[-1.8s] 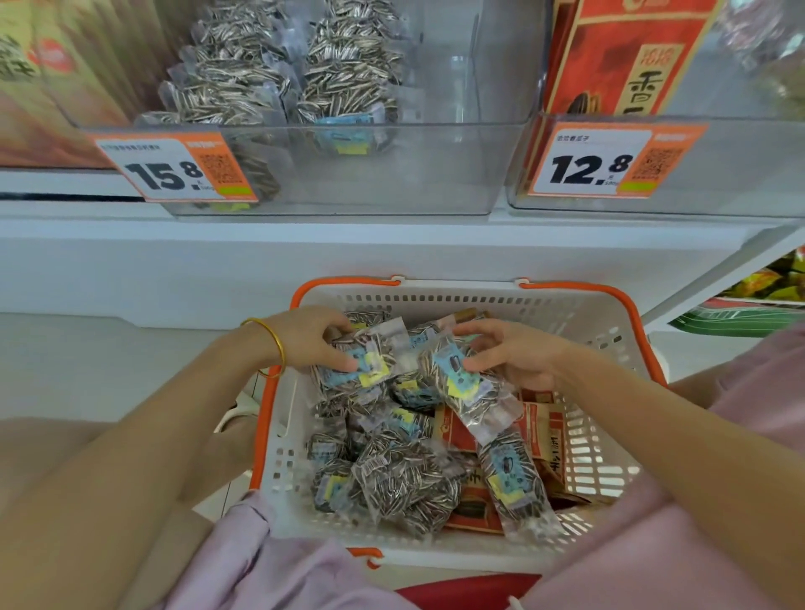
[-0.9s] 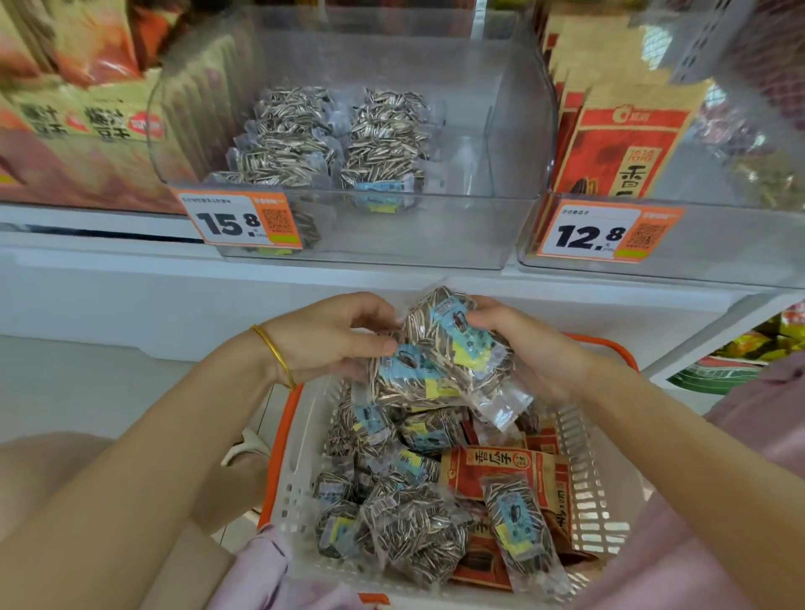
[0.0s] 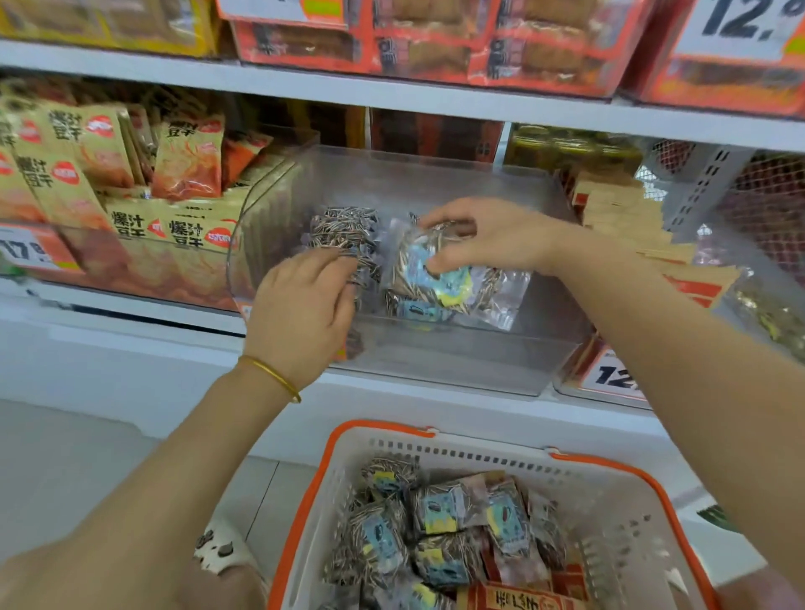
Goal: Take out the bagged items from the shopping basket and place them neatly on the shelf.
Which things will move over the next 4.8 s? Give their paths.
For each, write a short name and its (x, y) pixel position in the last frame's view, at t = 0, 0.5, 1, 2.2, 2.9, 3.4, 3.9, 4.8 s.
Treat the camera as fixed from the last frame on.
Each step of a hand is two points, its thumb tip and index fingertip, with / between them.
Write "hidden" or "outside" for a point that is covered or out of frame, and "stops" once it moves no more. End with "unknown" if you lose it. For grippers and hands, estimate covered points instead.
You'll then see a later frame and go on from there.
clear sunflower seed bag with blue label: (450, 279) (426, 335) (425, 347) stops
clear sunflower seed bag with blue label: (377, 538) (377, 538) (377, 538) (390, 537) (418, 519) (457, 501) (440, 299) hidden
clear sunflower seed bag with blue label: (507, 518) (507, 518) (507, 518) (507, 518) (510, 507) (501, 527) (486, 310) (493, 239)
left hand: (350, 287)/(349, 274) (388, 304)/(389, 299) (389, 307)/(390, 314) (379, 561)/(372, 505) (415, 531)/(410, 466) (480, 526)/(486, 461) (456, 280)/(483, 261) (449, 243)/(444, 221)
right hand: (421, 261)/(410, 219) (407, 342)/(394, 290) (442, 332)/(440, 294) (495, 547)/(534, 499) (514, 515)/(520, 487) (513, 537)/(489, 472) (475, 305)/(464, 249) (484, 240)/(484, 222)

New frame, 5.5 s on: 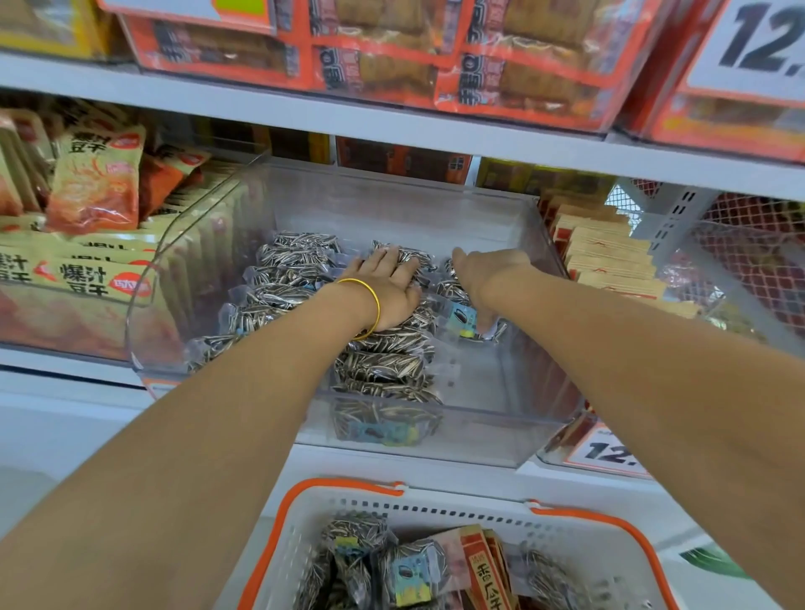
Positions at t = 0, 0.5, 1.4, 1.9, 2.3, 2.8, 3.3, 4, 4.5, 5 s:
clear sunflower seed bag with blue label: (414, 575) (414, 575) (414, 575) (429, 568) (400, 559) (357, 543) (367, 539) (401, 592) (422, 605) hidden
clear sunflower seed bag with blue label: outside outside outside outside outside (428, 608) outside outside outside (506, 346)
left hand: (417, 283)/(413, 253) (414, 282)/(410, 252) (380, 589)/(373, 597) (370, 579)/(361, 589) (392, 547)/(376, 517) (354, 522)/(338, 499) (369, 519)/(346, 498) (416, 530)/(418, 521) outside/(456, 562) (413, 269)/(412, 264)
right hand: (483, 311)/(470, 252) (481, 288)/(477, 249) outside/(488, 590) (463, 550)/(464, 549) (451, 579)/(438, 553) (445, 602)/(446, 591) outside/(468, 606) (435, 587)/(449, 514) (450, 547)/(430, 514) (446, 329)/(484, 259)

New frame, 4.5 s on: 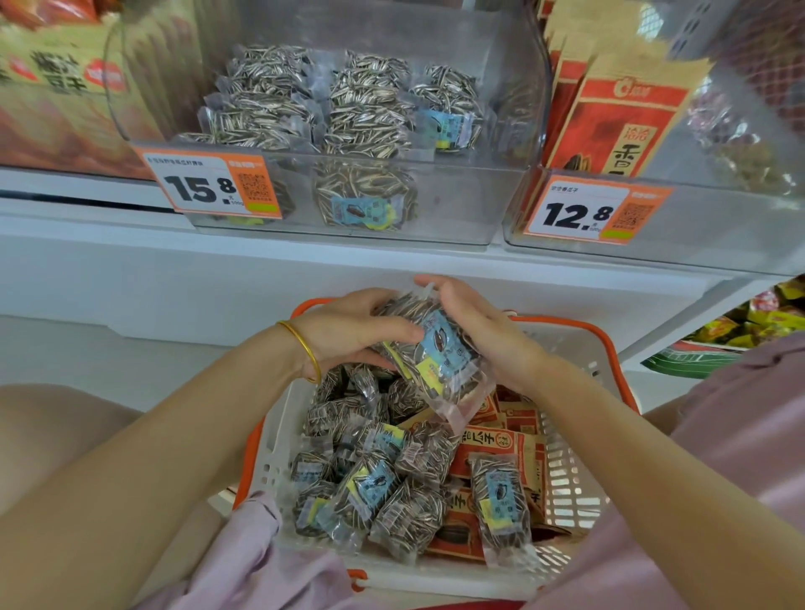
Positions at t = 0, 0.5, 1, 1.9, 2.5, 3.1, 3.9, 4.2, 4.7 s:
clear sunflower seed bag with blue label: (439, 352) (450, 52) (454, 121) (441, 139) (450, 152) (450, 152) (450, 152) (450, 152) hidden
clear sunflower seed bag with blue label: (428, 450) (428, 450) hidden hidden (420, 443) (441, 377) (447, 378) (446, 367) (455, 202)
clear sunflower seed bag with blue label: (365, 491) (365, 491) (365, 491) (365, 491) (365, 491) (376, 468) (382, 353) (401, 348) (409, 189)
left hand: (431, 344)/(429, 318) (369, 9)/(373, 20) (392, 121)/(390, 91) (387, 112)/(391, 92) (362, 350)/(365, 357) (386, 467)/(372, 446) (381, 338)/(392, 323) (424, 317)/(415, 313) (470, 204)/(453, 158)
right hand: (421, 296)/(408, 285) (392, 37)/outside (423, 152)/(438, 95) (455, 143)/(445, 98) (406, 463)/(404, 410) (456, 358)/(435, 354) (465, 352)/(447, 336) (462, 327)/(449, 316) (440, 188)/(445, 151)

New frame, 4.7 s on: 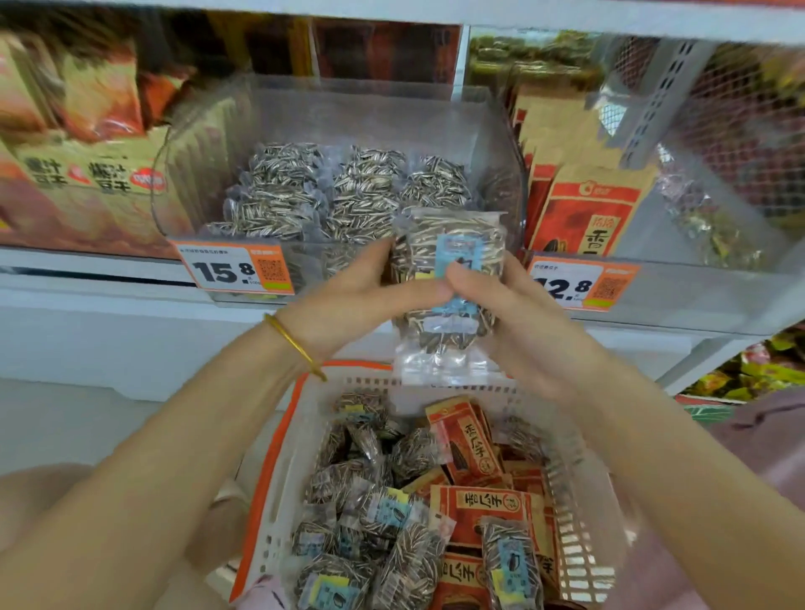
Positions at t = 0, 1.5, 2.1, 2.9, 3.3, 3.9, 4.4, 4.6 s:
clear sunflower seed bag with blue label: (449, 287) (424, 230) (441, 253) hidden hidden (447, 276) stops
clear sunflower seed bag with blue label: (413, 560) (413, 560) (413, 560) (413, 560) (413, 560) (413, 560) (429, 568) (428, 567)
left hand: (462, 292)/(446, 245) (385, 255)/(397, 211) (381, 255)/(394, 205) (383, 255)/(399, 210) (381, 235)/(389, 195) (380, 444)/(388, 441) (455, 583)/(425, 515) (441, 580)/(427, 511)
right hand: (436, 279)/(439, 240) (429, 270)/(398, 192) (446, 234)/(426, 213) (368, 267)/(413, 234) (377, 266)/(405, 233) (475, 476)/(481, 466) (502, 542)/(495, 512) (502, 557)/(496, 520)

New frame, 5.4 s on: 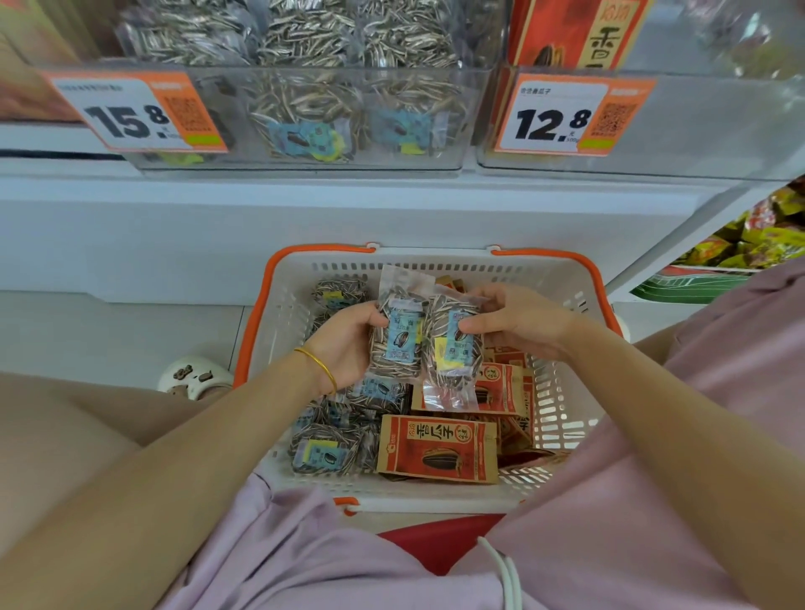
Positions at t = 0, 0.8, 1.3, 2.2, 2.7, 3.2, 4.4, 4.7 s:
clear sunflower seed bag with blue label: (400, 330) (399, 345) (309, 257) hidden hidden hidden hidden hidden
clear sunflower seed bag with blue label: (453, 346) (458, 328) (394, 258) outside outside outside hidden hidden
left hand: (390, 326)/(413, 313) (404, 307)/(404, 310) (371, 221)/(371, 207) (178, 15)/(202, 45) (209, 39)/(201, 62) (202, 35)/(200, 50) (302, 329)/(307, 324) (321, 339)/(327, 331)
right hand: (457, 330)/(452, 311) (451, 296)/(435, 288) (375, 287)/(342, 231) outside outside outside (418, 320)/(404, 319) (427, 351)/(395, 314)

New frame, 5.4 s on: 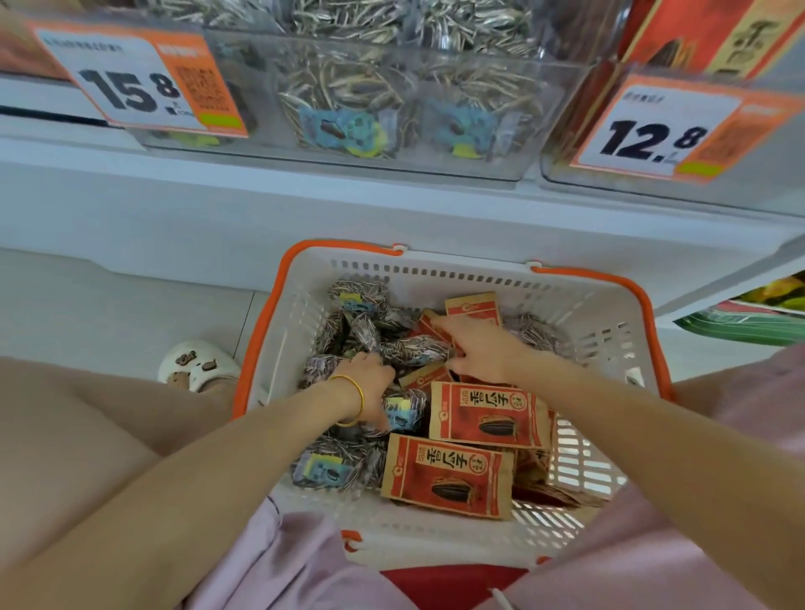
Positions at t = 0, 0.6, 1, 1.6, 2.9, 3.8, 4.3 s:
clear sunflower seed bag with blue label: (400, 410) (340, 312) (376, 296) (372, 285) hidden hidden hidden
clear sunflower seed bag with blue label: (415, 351) (451, 343) (433, 350) (438, 296) outside outside outside
left hand: (389, 424)/(384, 379) (335, 311)/(329, 286) (361, 306)/(372, 280) (385, 313)/(378, 258) outside/(149, 22) outside/(170, 18) outside/(171, 12)
right hand: (447, 361)/(432, 321) (467, 297)/(459, 308) (465, 309)/(442, 312) (445, 323)/(432, 282) outside outside outside

